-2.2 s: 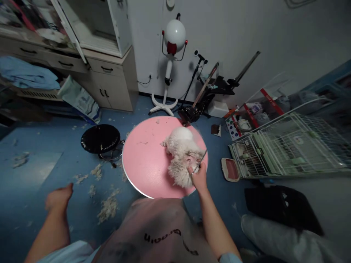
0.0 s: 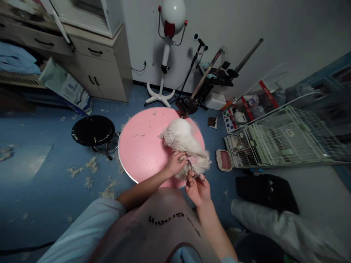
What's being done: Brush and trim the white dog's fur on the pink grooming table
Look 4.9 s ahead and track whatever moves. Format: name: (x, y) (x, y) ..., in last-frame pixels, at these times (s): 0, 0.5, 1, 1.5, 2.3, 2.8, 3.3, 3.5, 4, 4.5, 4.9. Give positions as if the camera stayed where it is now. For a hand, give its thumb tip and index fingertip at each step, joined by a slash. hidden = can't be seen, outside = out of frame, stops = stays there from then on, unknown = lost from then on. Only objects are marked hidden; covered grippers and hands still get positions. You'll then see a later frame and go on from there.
left hand: (185, 158)/(188, 154) (186, 155)/(188, 155) (187, 155)/(189, 154) (191, 153)/(193, 153) (191, 153)/(193, 153) (191, 154)/(193, 154) (191, 155)/(193, 155) (190, 155)/(193, 155) (190, 158)/(191, 156) stops
right hand: (198, 171)/(191, 175) (199, 170)/(194, 173) (199, 172)/(193, 174) (199, 172)/(193, 175) (205, 179)/(197, 180) (204, 181)/(196, 183) (201, 180)/(195, 181) (200, 181)/(194, 182) (203, 176)/(196, 176) (205, 174)/(196, 179) (205, 179)/(198, 181)

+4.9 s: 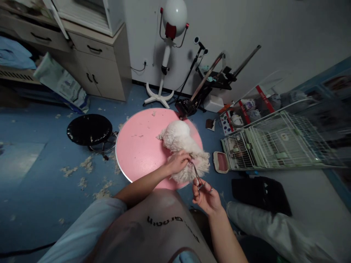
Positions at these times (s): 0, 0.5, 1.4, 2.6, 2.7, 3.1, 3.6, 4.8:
metal scissor-handled forceps: (197, 177) (194, 177) (195, 177) (204, 198) (205, 198) (202, 195) hidden hidden
left hand: (187, 159)/(191, 160) (188, 165)/(191, 161) (186, 166)/(190, 162) (192, 178)/(197, 175) (191, 174)/(195, 171) (175, 154)/(177, 150) (178, 159)/(175, 154) (183, 157)/(182, 153)
right hand: (204, 182)/(196, 183) (202, 181)/(194, 185) (204, 179)/(195, 183) (199, 202)/(200, 197) (197, 202)/(200, 197) (197, 188)/(194, 193) (184, 164)/(184, 159) unknown

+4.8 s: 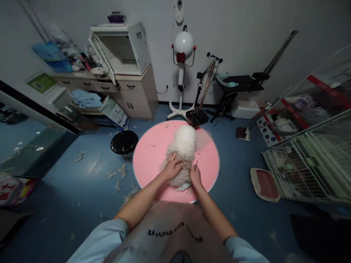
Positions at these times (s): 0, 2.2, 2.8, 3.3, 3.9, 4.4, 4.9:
white nozzle bottle: (185, 186) (203, 176) (205, 160) (204, 160) (202, 168) (196, 158) (196, 158)

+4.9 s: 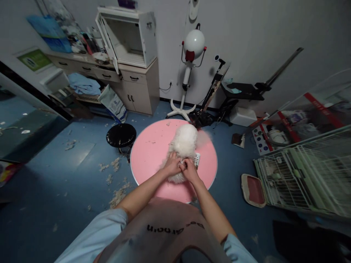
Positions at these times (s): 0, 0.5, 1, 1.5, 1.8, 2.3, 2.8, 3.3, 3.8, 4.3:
right hand: (183, 166)/(182, 165) (184, 164)/(183, 168) (184, 167)/(183, 169) (183, 167)/(183, 168) (184, 167)/(183, 167) (184, 167)/(184, 168) (183, 169)/(182, 169) (185, 171)/(184, 172) (184, 169)/(183, 170) (184, 170)/(183, 169)

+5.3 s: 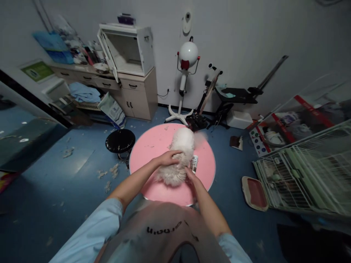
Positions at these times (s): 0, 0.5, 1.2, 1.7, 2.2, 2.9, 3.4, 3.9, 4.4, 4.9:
metal scissor-handled forceps: hidden hidden (183, 181) (189, 170) (177, 187) (178, 184) (178, 185) (178, 187) (178, 189) (178, 185)
left hand: (179, 162)/(182, 152) (179, 162)/(178, 156) (178, 172)/(178, 169) (179, 174)/(181, 165) (177, 175)/(180, 166) (177, 175)/(180, 169) (179, 177)/(179, 171) (178, 177)/(179, 172) stops

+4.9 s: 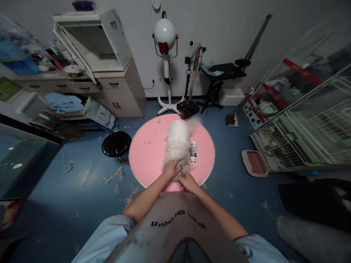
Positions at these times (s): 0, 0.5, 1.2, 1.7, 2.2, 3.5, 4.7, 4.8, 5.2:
metal scissor-handled forceps: (181, 173) (186, 177) (197, 162) (192, 160) (187, 157) (180, 168) (183, 172) stops
left hand: (180, 167)/(180, 161) (181, 166)/(181, 160) (159, 163)/(163, 163) (163, 170)/(167, 165) (179, 159)/(176, 155) (181, 160)/(180, 157) stops
right hand: (178, 176)/(179, 179) (183, 184)/(184, 184) (189, 166)/(189, 166) (178, 161)/(182, 162) (180, 158)/(183, 160) (177, 175)/(178, 176) (182, 181)/(182, 181) (182, 182)/(183, 182) (181, 178)/(182, 180)

